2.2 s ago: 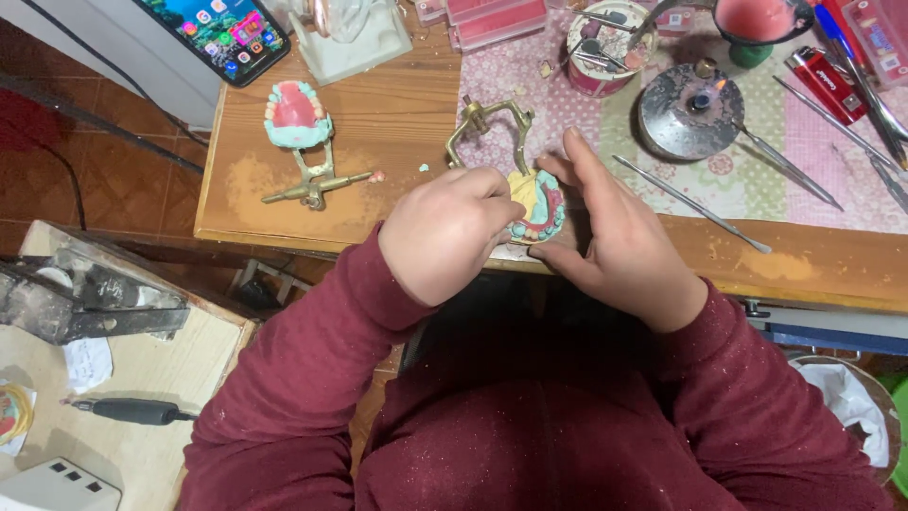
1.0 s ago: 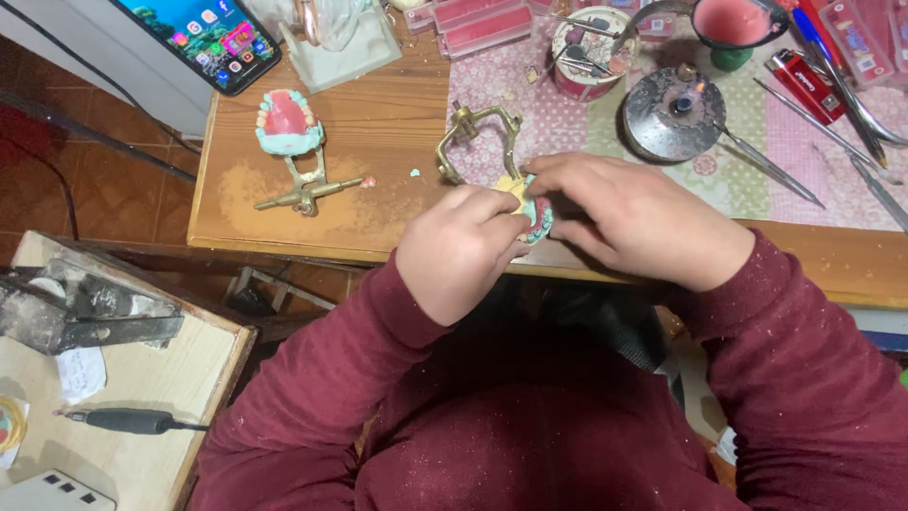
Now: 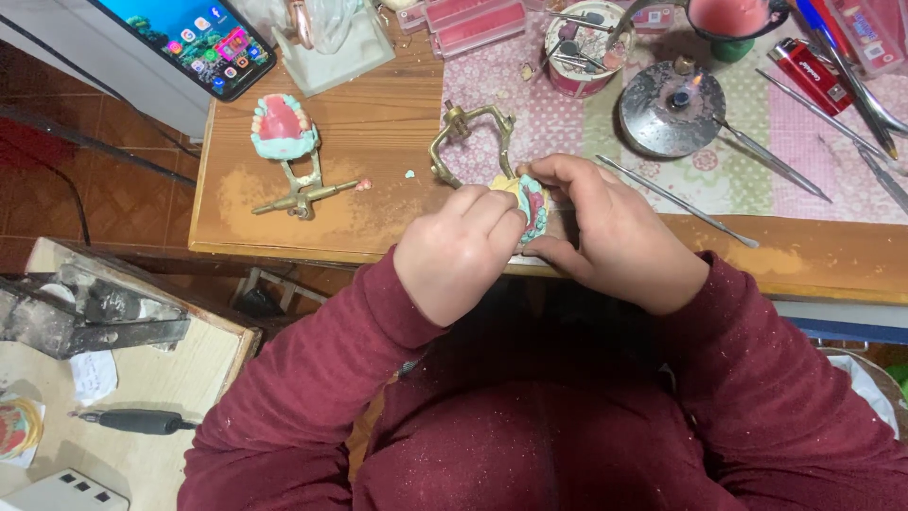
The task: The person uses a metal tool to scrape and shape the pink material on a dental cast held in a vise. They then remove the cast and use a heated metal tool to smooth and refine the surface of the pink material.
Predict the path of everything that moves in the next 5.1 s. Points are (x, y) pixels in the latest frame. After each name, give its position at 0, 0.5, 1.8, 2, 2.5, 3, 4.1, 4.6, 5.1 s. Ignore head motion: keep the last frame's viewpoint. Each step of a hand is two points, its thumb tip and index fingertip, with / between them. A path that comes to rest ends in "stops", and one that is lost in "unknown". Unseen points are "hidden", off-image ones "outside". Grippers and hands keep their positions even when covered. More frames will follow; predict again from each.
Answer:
pink wax partial denture: (535, 213) (533, 214) (530, 211) (530, 211) (527, 207) (402, 139) (370, 179) stops
yellow and teal dental cast on brass articulator: (516, 196) (515, 197) (514, 196) (514, 197) (512, 196) (503, 204) (498, 213) (498, 214) (504, 203)
left hand: (503, 242)/(514, 222) (503, 240)/(515, 219) (501, 245)/(512, 228) (502, 246)/(511, 228) (518, 242)/(513, 222) (403, 164)/(397, 140) (456, 249)/(464, 232) (467, 254)/(468, 220) (499, 246)/(490, 212)
right hand: (532, 248)/(544, 165) (532, 252)/(542, 166) (531, 248)/(545, 164) (530, 248)/(544, 164) (531, 250)/(542, 165) (521, 265)/(550, 153) (535, 204)/(554, 204) (590, 199)/(583, 185) (517, 251)/(523, 210)

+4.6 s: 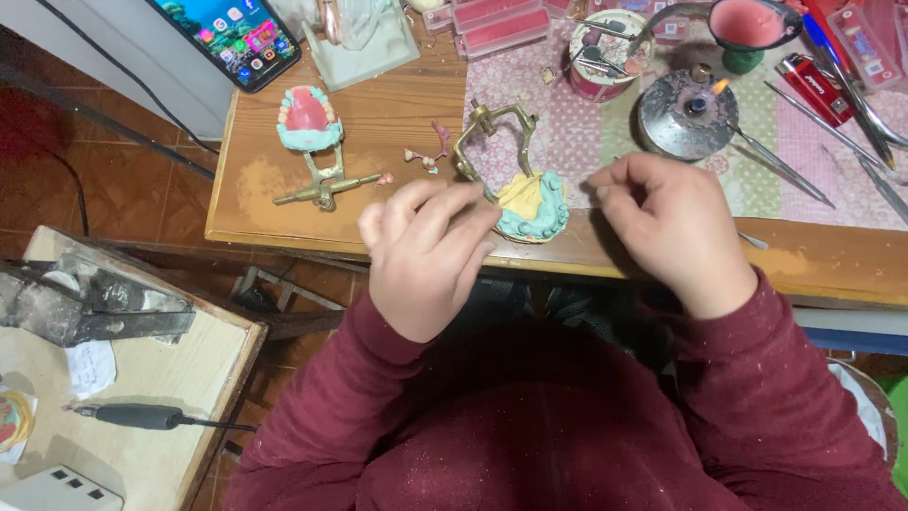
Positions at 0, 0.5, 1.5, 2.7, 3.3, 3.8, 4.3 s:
pink wax partial denture: (436, 150) (436, 150) (436, 150) (436, 150) (436, 150) (445, 145) (415, 182)
yellow and teal dental cast on brass articulator: (528, 200) (527, 193) (530, 192) (509, 170) (553, 160) stops
left hand: (489, 242)/(494, 208) (518, 237)/(511, 204) (515, 238)/(506, 205) (473, 213)/(466, 181) (419, 186)/(427, 159) (432, 160)/(435, 151) (422, 184)/(424, 173)
right hand: (608, 194)/(600, 181) (537, 242)/(543, 203) (561, 252)/(589, 257) (808, 314)/(870, 275) (744, 293)/(773, 272) (597, 299)/(594, 282) (492, 235)/(490, 187)

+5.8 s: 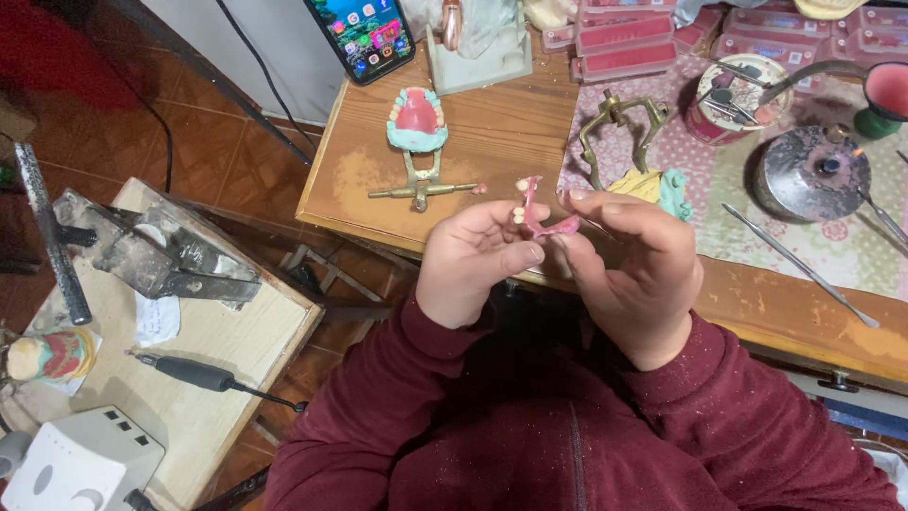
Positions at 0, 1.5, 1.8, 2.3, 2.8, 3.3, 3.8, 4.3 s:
pink wax partial denture: (543, 223) (469, 181) (573, 189) (674, 226) (681, 235) stops
small tooth piece with pink wax: (480, 187) hidden (675, 211) (743, 227) (717, 233) (722, 237) (727, 233) (735, 239)
left hand: (535, 255)/(541, 211) (451, 193)/(454, 177) (552, 209)/(573, 190) (640, 220)/(657, 202) (660, 229)/(678, 212) (674, 243)/(684, 222) (683, 240)/(689, 217) (685, 246)/(695, 225)
right hand: (559, 237)/(606, 216) (511, 203)/(523, 201) (687, 221)/(701, 208) (733, 234)/(727, 215) (709, 243)/(702, 227) (715, 238)/(702, 232) (688, 251)/(710, 219) (698, 243)/(724, 228)

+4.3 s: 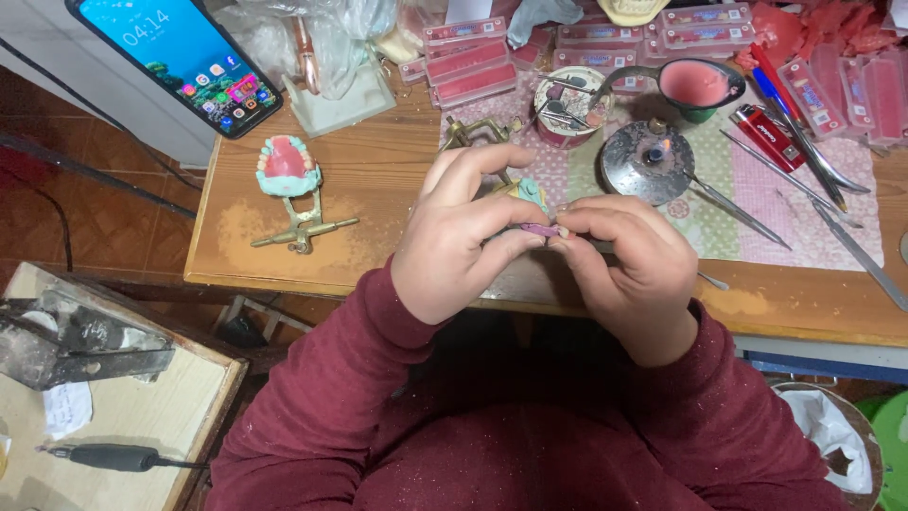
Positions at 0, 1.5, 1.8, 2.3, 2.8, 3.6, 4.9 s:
pink wax partial denture: (541, 229) (532, 226) (545, 220) (601, 220) (602, 224) (608, 228) (517, 156)
metal wax spatula: (741, 212) (741, 212) (741, 212) (741, 212) (741, 212) (741, 212) (720, 242)
left hand: (537, 241)/(540, 220) (513, 247)/(516, 178) (528, 240)/(534, 177) (580, 231)/(595, 171) (582, 232)/(607, 179) (587, 243)/(626, 186) (500, 168)/(487, 96)
right hand: (555, 234)/(571, 218) (615, 231)/(695, 182) (761, 197)/(780, 206) (627, 249)/(638, 179) (631, 236)/(665, 190) (636, 240)/(673, 181) (682, 258)/(713, 241)

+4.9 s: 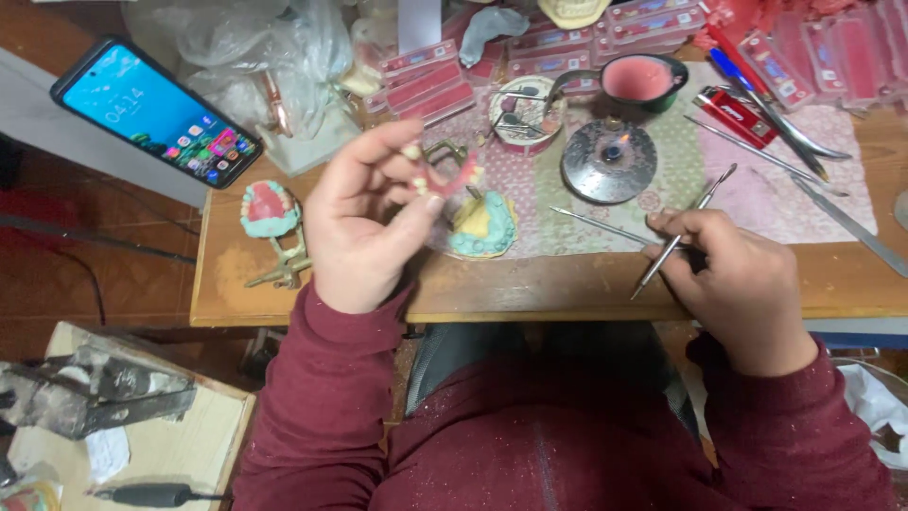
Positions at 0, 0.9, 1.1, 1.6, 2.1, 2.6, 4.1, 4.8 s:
pink wax partial denture: (447, 182) (527, 194) (532, 194) (534, 191) stops
metal wax spatula: (684, 231) (718, 174) (713, 174) (714, 167) (711, 164) (751, 147) (718, 150) (709, 157)
left hand: (433, 194)/(408, 132) (513, 207)/(508, 151) (512, 209)/(513, 157) (517, 208)/(518, 156) stops
right hand: (649, 251)/(676, 232) (733, 156)/(690, 154) (736, 153)/(692, 152) (719, 160)/(697, 147) (717, 156)/(695, 147) (736, 139)/(724, 124) (748, 146)/(717, 139) (735, 157)/(709, 143)

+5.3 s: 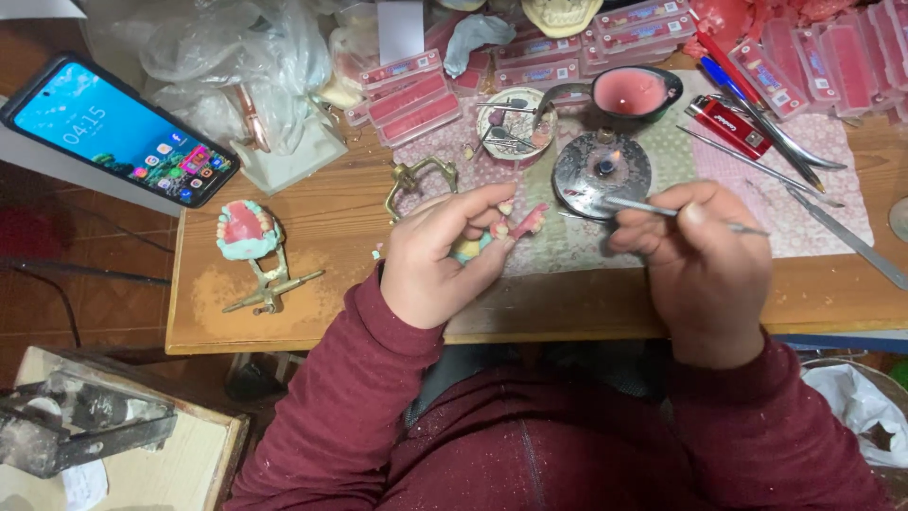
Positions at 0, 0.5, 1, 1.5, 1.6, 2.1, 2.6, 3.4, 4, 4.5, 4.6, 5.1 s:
metal wax spatula: (681, 214) (632, 248) (635, 247) (630, 258) (632, 255) (639, 264) (615, 265) (629, 274) (629, 268) (612, 268) (613, 266) (730, 165)
right hand: (701, 209)/(669, 198) (649, 251)/(624, 247) (651, 251)/(622, 247) (644, 262)/(619, 257) (641, 263)/(617, 257) (637, 263)/(617, 263) (627, 275)/(601, 257) (635, 288)/(615, 271) (638, 279)/(615, 263) (615, 280)/(597, 261) (618, 275)/(599, 255) (739, 175)/(719, 149)

